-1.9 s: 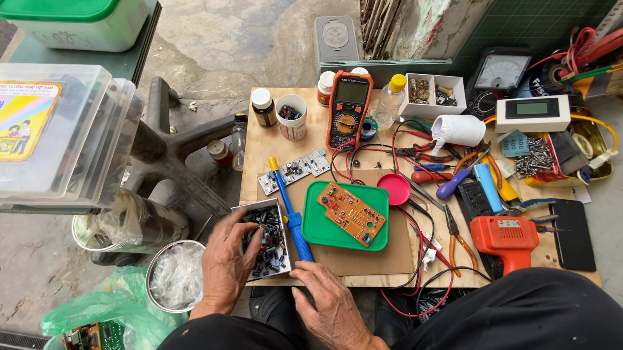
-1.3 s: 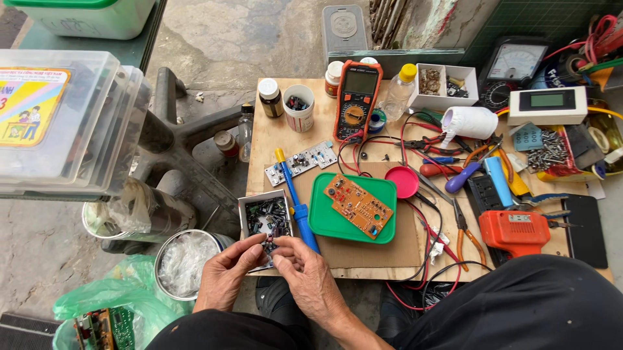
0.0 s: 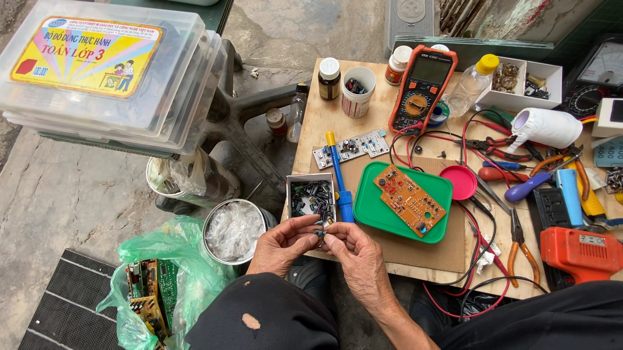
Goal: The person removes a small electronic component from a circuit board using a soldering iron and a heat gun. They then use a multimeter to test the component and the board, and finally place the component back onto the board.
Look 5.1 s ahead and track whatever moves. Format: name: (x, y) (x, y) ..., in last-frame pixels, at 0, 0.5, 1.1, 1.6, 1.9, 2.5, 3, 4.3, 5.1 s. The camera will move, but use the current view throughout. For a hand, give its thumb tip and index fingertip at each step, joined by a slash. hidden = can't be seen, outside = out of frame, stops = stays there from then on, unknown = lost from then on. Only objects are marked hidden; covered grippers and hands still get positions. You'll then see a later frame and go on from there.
small black capacitor: (320, 233) (320, 232) (320, 233) (320, 233) (320, 233) (321, 233) (320, 238) (327, 249) (339, 242)
left hand: (315, 241)/(318, 218) (317, 240)/(319, 219) (316, 241)/(318, 220) (316, 241)/(319, 220) (316, 240)/(318, 221) (317, 241)/(319, 221) (313, 247)/(316, 223) (288, 222)/(293, 208) (313, 220)/(319, 211)
right hand: (328, 238)/(324, 232) (328, 237)/(324, 231) (328, 237)/(324, 231) (325, 239)/(324, 232) (324, 239)/(325, 232) (325, 240)/(327, 231) (323, 246)/(323, 236) (326, 255)/(332, 254) (340, 250)/(343, 242)

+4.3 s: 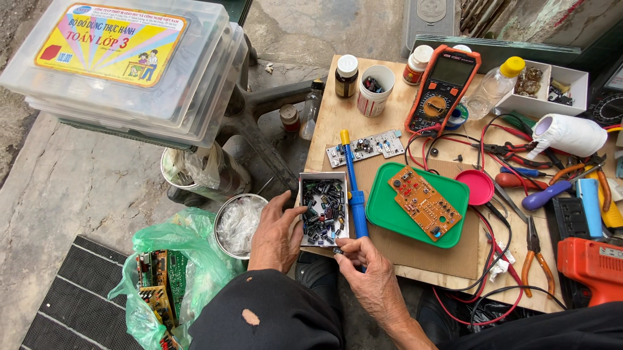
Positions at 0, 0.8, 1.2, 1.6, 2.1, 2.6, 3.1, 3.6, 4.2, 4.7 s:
orange circuit board: (424, 203) (424, 203) (424, 203) (424, 203) (419, 198) (511, 174) (399, 205) (401, 202) stops
small black capacitor: (338, 251) (351, 245) (354, 245) (339, 230) (315, 30) (311, 59) (326, 80) (326, 94) (325, 51) (221, 77)
left hand: (299, 221)/(304, 208) (326, 222)/(333, 213) (344, 248)/(353, 237) (332, 229)/(338, 228) (303, 6)/(301, 26) (303, 44)/(309, 51) (315, 68)/(325, 67) (320, 83)/(329, 81) (321, 41)/(305, 66) (201, 61)/(218, 66)
right hand: (337, 257)/(343, 256) (351, 254)/(355, 245) (356, 253)/(361, 246) (353, 253)/(355, 237) (405, 220)/(440, 183) (526, 185)/(512, 175) (403, 229)/(426, 190) (401, 224)/(425, 184) (474, 242)/(455, 245) (335, 206)/(322, 200)

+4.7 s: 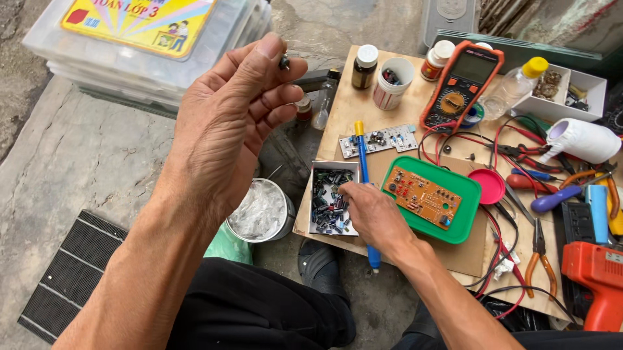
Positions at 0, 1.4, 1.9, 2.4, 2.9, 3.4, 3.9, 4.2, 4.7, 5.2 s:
small black capacitor: (283, 62) (300, 185) hidden hidden hidden hidden hidden hidden (351, 234) (344, 218)
small dark striped capacitor: hidden (338, 197) (371, 222) (368, 224) (370, 226) (368, 226) (366, 227) (366, 227) (369, 225) (370, 222)
left hand: (271, 44)/(277, 51) (291, 186)/(294, 170) (359, 229)/(365, 218) (358, 227)/(365, 218) (359, 227)/(367, 221) (358, 227)/(364, 217) (356, 226)/(364, 217) (356, 226)/(364, 217) (333, 219)/(361, 217) (342, 220)/(342, 205)
right hand: (355, 200)/(342, 193) (344, 201)/(338, 197) (382, 216)/(375, 218) (382, 217)/(370, 221) (382, 220)/(372, 222) (380, 224)/(371, 224) (376, 228)/(369, 225) (376, 229)/(369, 225) (378, 227)/(371, 223) (379, 224)/(374, 220)

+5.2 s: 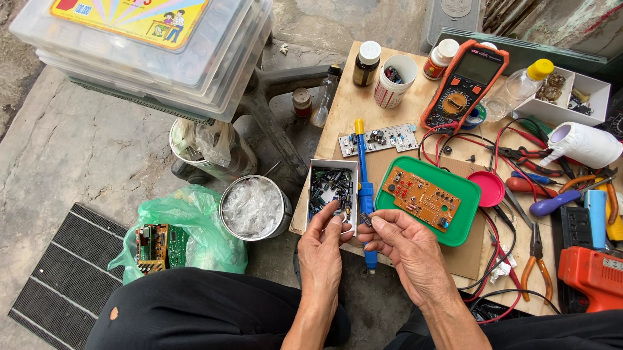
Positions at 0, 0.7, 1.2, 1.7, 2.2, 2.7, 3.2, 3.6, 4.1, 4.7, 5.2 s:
orange circuit board: (422, 198) (422, 198) (422, 198) (422, 198) (422, 198) (422, 198) (386, 245) (372, 242) (351, 223) (325, 191) (348, 188)
green rectangular plastic lid: (427, 200) (427, 200) (427, 200) (427, 200) (427, 200) (427, 200) (427, 200) (427, 200) (427, 200) (433, 231) (419, 259)
small black capacitor: (340, 215) (330, 215) (333, 225) (332, 221) (332, 226) (385, 178) hidden hidden hidden hidden hidden
small dark striped capacitor: (366, 220) (361, 221) (340, 227) hidden hidden hidden hidden hidden hidden hidden hidden
left hand: (338, 217)/(338, 201) (328, 222)/(325, 204) (328, 224)/(339, 224) (325, 224)/(332, 213) (337, 228)/(332, 224) (390, 181)/(384, 179) (353, 234)/(342, 233) (336, 226)/(328, 226) (324, 213)/(320, 213) (291, 192)/(287, 187) (315, 187)/(310, 180)
right hand: (376, 222)/(370, 218) (371, 221)/(366, 218) (343, 229)/(336, 223) (354, 226)/(347, 222) (387, 210)/(371, 225) (464, 218)/(474, 207) (435, 244)/(435, 232) (425, 238)/(420, 227) (470, 229)/(468, 220) (465, 271)/(460, 272) (447, 302)/(446, 301)

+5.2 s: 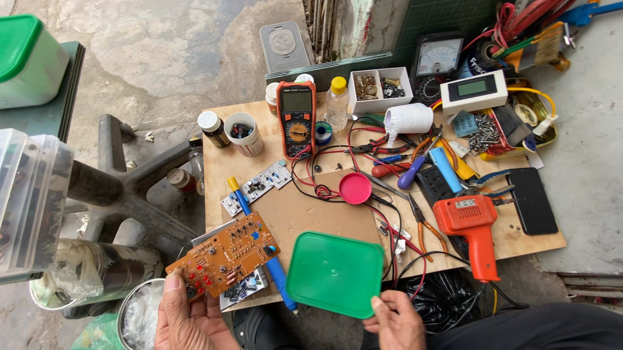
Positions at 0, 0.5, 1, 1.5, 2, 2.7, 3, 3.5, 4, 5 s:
orange circuit board: (224, 257) (289, 234) (308, 228) (303, 230) stops
green rectangular plastic lid: (335, 275) (308, 232) stops
small black capacitor: hidden hidden hidden (293, 251) (295, 256) (301, 256) (303, 256) (303, 258) (302, 259) (234, 261)
small dark striped capacitor: hidden hidden hidden (334, 239) (322, 247) (322, 248) (325, 248) (327, 248) (325, 251) hidden
left hand: (176, 281)/(176, 272) (255, 238)/(257, 233) (277, 230)/(276, 223) (281, 254)/(291, 236) (299, 266)/(294, 241) (306, 268)/(301, 243) (309, 268)/(303, 243) (310, 269)/(303, 243) (307, 269)/(302, 243) (231, 270)/(227, 253)
right hand: (375, 301)/(376, 298) (371, 239)/(365, 240) (381, 236)/(382, 228) (337, 243)/(334, 224) (329, 250)/(316, 236) (330, 251)/(317, 236) (330, 252)/(319, 237) (333, 251)/(325, 238) (330, 251)/(321, 239) (253, 262)/(254, 246)

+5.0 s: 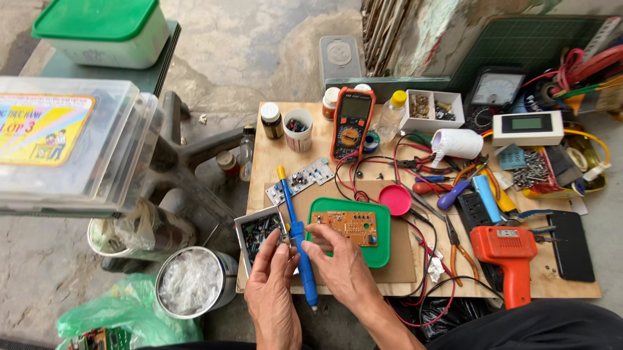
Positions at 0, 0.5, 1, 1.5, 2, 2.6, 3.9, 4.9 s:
orange-handled needle-nose pliers: (455, 245) (455, 245) (447, 235) (578, 166) (410, 279) (401, 300) (404, 307) (515, 230)
small black capacitor: (284, 240) (325, 214) (361, 204) (365, 189) (373, 217) (373, 236) (379, 246) (340, 231)
left hand: (283, 248)/(277, 232) (317, 215)/(313, 206) (353, 207)/(352, 192) (359, 190)/(360, 177) (366, 217)/(375, 203) (367, 237)/(379, 223) (373, 247)/(385, 234) (329, 230)/(333, 225)
right hand: (304, 244)/(303, 231) outside/(622, 271) (447, 239)/(451, 240) (587, 162)/(566, 140) (399, 294)/(374, 275) (392, 311)/(367, 301) (398, 318)/(371, 317) (510, 221)/(493, 245)

